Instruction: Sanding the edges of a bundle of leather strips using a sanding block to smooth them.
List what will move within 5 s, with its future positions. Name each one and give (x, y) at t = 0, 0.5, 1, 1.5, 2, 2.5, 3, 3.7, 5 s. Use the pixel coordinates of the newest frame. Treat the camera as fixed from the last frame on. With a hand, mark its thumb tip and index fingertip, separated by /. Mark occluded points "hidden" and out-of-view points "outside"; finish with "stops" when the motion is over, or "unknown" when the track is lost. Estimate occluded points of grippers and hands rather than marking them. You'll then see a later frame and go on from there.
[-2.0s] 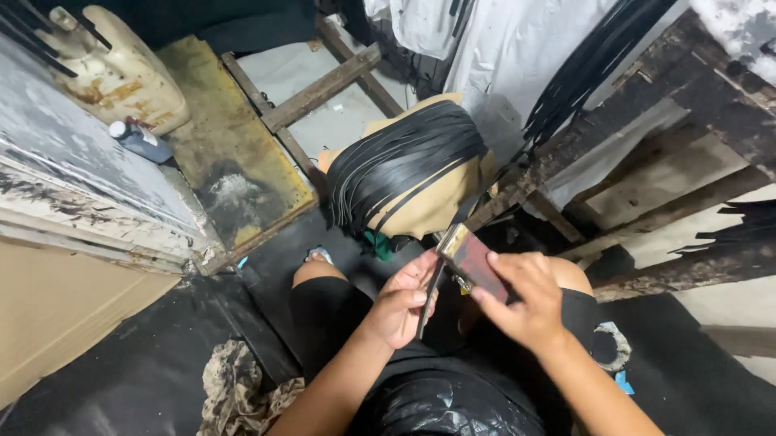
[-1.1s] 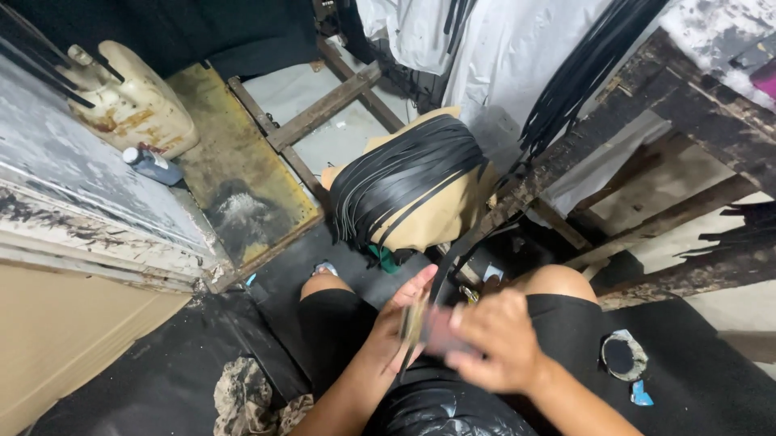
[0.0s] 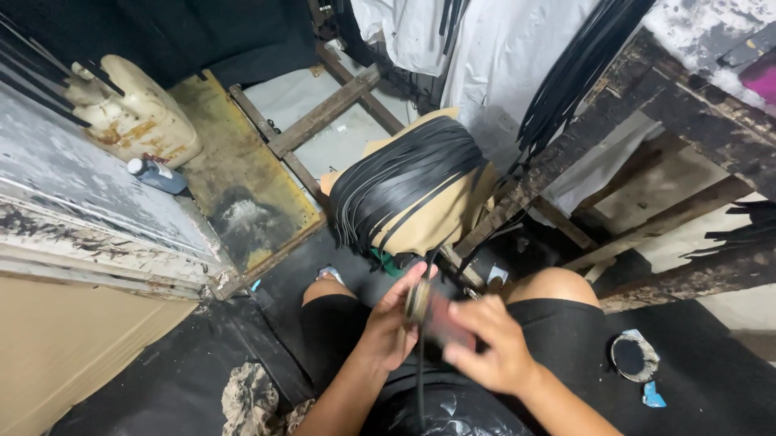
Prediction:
wide wooden sanding block: (445, 319) (443, 329) (437, 345) (435, 341) (456, 301) (494, 296) outside outside hidden
thin reddish sanding stick: hidden hidden hidden hidden outside outside outside outside (428, 332)
single black leather strip: (424, 303) (429, 294) (429, 292) (427, 297) (411, 330) (409, 303) (395, 292) (403, 301) (424, 305)
left hand: (419, 304)/(423, 266) (411, 325)/(429, 278) (422, 307)/(428, 271) (411, 313)/(426, 278) (421, 306)/(427, 287) (404, 324)/(409, 277) (389, 305)/(391, 271) (400, 311)/(401, 281) (418, 318)/(428, 276)
right hand: (447, 354)/(452, 312) (454, 360)/(455, 320) (446, 374)/(447, 337) (443, 370)/(446, 334) (459, 331)/(464, 295) (497, 326)/(509, 288) outside outside (439, 348)/(415, 330)

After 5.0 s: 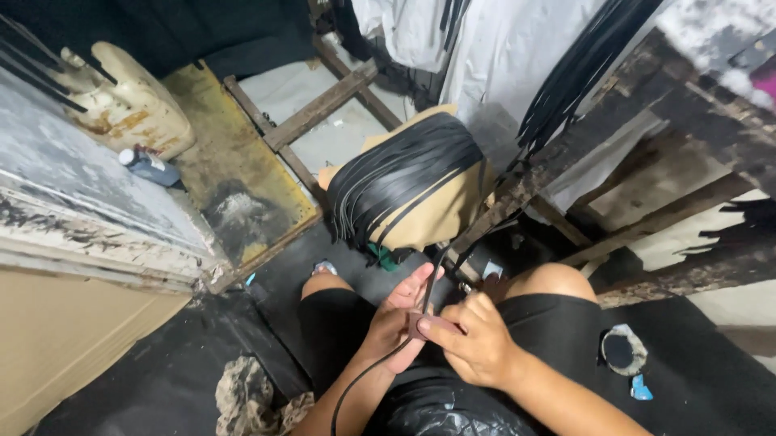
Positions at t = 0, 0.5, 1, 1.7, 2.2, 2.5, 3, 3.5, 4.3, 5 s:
thin reddish sanding stick: (434, 326) (428, 315) (436, 295) (429, 311) (428, 314) (426, 314) (445, 275) (442, 269) (423, 310) (432, 292)
single black leather strip: (427, 299) (424, 300) (421, 308) (425, 301) (427, 301) (420, 300) (426, 303) (425, 303) (421, 305) (417, 313)
left hand: (422, 312)/(431, 271) (417, 302)/(424, 288) (419, 317)/(425, 275) (419, 309)/(423, 285) (420, 317)/(427, 280) (417, 317)/(420, 279) (423, 309)/(427, 276) (419, 326)/(426, 289) (418, 317)/(422, 286) (415, 310)/(419, 283)
right hand: (445, 342)/(421, 324) (448, 332)/(421, 317) (441, 301)/(427, 307) (447, 322)/(428, 310) (447, 324)/(425, 312) (446, 322)/(427, 311) (463, 288)/(445, 271) (461, 285)/(446, 267) (446, 320)/(425, 299) (449, 314)/(429, 289)

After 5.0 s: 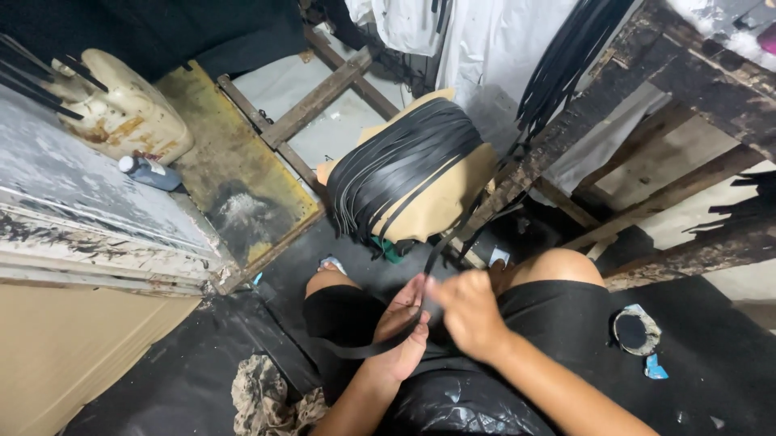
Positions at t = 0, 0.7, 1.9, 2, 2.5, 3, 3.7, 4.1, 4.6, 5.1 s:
thin reddish sanding stick: (433, 288) (430, 287) (429, 293) (431, 279) (433, 276) (431, 291) (420, 307) (419, 319) (459, 249) (441, 191)
single black leather strip: (421, 309) (420, 312) (419, 312) (421, 311) (421, 313) (421, 312) (426, 299) (429, 297) (417, 293) (411, 272)
left hand: (418, 305)/(422, 278) (420, 301)/(420, 294) (418, 308)/(420, 280) (421, 309)/(428, 274) (418, 320)/(422, 287) (421, 308)/(422, 277) (426, 297)/(425, 283) (425, 304)/(429, 262) (408, 310)/(418, 265) (423, 385)/(435, 366)
right hand: (451, 310)/(430, 285) (450, 300)/(432, 285) (451, 304)/(430, 288) (452, 295)/(433, 277) (455, 288)/(436, 273) (450, 309)/(430, 287) (453, 310)/(427, 297) (456, 312)/(426, 305) (451, 257)/(447, 239) (444, 198)/(429, 183)

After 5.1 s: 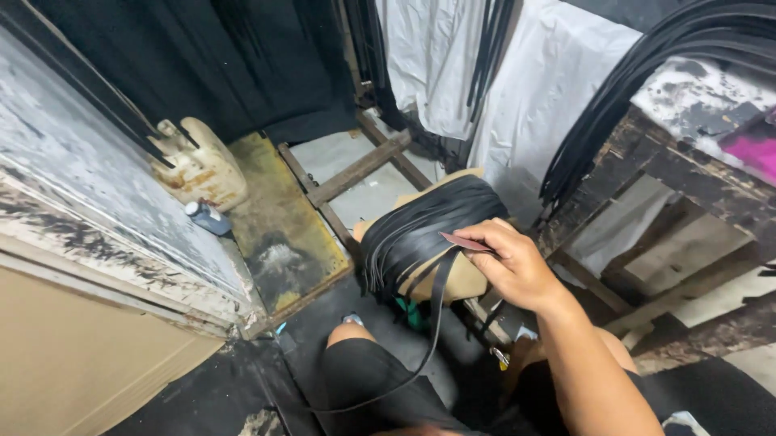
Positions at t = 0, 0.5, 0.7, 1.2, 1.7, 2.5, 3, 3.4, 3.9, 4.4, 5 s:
thin reddish sanding stick: (467, 243) (455, 250) (455, 253) (446, 235) (431, 268) hidden hidden hidden hidden hidden (490, 298)
single black leather strip: (435, 312) (429, 309) (444, 305) (426, 285) (414, 304) (316, 296) (372, 207) (379, 212) hidden hidden hidden
tan-covered stool draped with black leather strips: (430, 233) (430, 233) (430, 233) (430, 233) (430, 233) (440, 234) (445, 232) (443, 232) (446, 237) (426, 258) (416, 281)
left hand: (440, 420)/(452, 406) (428, 311)/(428, 288) (434, 309)/(439, 288) (423, 285)/(426, 238) (413, 294)/(419, 249) (315, 288)/(310, 267) (366, 200)/(365, 210) (381, 213)/(374, 218) (387, 218)/(382, 227) (359, 274)/(357, 284) (366, 322)/(347, 309)
right hand: (469, 250)/(457, 236) (469, 257)/(434, 249) (471, 258)/(441, 253) (459, 267)/(450, 244) (443, 263)/(428, 270) (455, 275)/(447, 283) (451, 274)/(446, 282) (450, 275)/(442, 283) (456, 277)/(447, 287) (464, 287)/(454, 300) (469, 292)/(492, 305)

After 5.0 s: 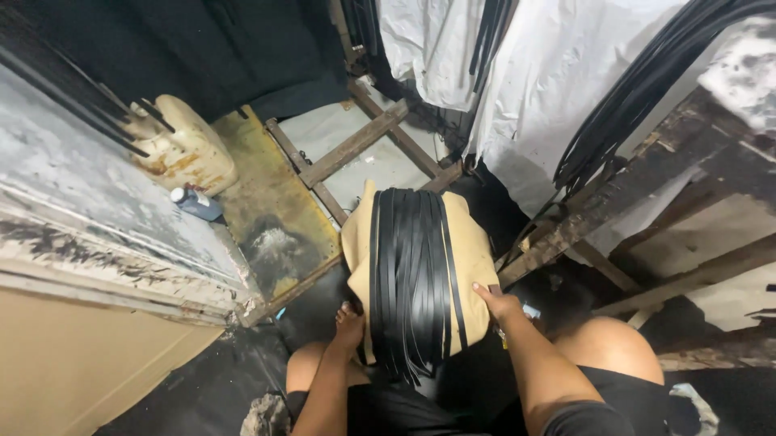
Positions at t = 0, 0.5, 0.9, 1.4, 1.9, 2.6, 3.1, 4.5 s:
thin reddish sanding stick: (495, 292) (479, 276) (434, 256) (473, 224) (468, 246) (427, 331) (437, 311) (431, 315)
single black leather strip: hidden (337, 292) (401, 292) (460, 291) (434, 295) (415, 303) (434, 302) (423, 298)
tan-covered stool draped with black leather strips: (416, 272) (424, 274) (432, 246) stops
left hand: (365, 316)/(345, 302) (344, 309)/(347, 300) (396, 317)/(387, 300) (448, 308)/(448, 286) (431, 294)/(430, 251) (415, 316)/(415, 266) (433, 302)/(429, 260) (426, 306)/(426, 265)
right hand: (473, 287)/(496, 297) (468, 275)/(485, 278) (426, 264)/(423, 267) (455, 236)/(453, 222) (470, 268)/(466, 245) (431, 309)/(466, 332) (441, 299)/(468, 316) (437, 295)/(462, 317)

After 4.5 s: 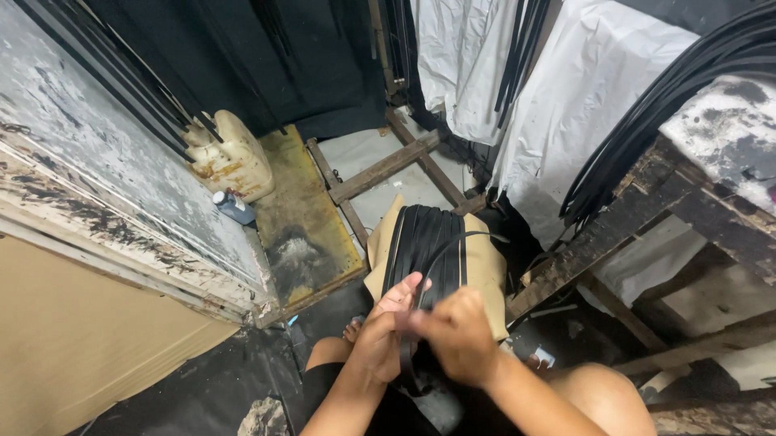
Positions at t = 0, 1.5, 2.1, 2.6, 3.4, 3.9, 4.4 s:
thin reddish sanding stick: (410, 322) (435, 275) (432, 275) (430, 276) (429, 295) (414, 308) (408, 320)
right hand: (418, 304)/(439, 329) (453, 283)/(438, 271) (447, 290)/(430, 279) (448, 283)/(431, 273) (441, 294)/(425, 289) (430, 304)/(419, 303) (410, 304)/(430, 327)

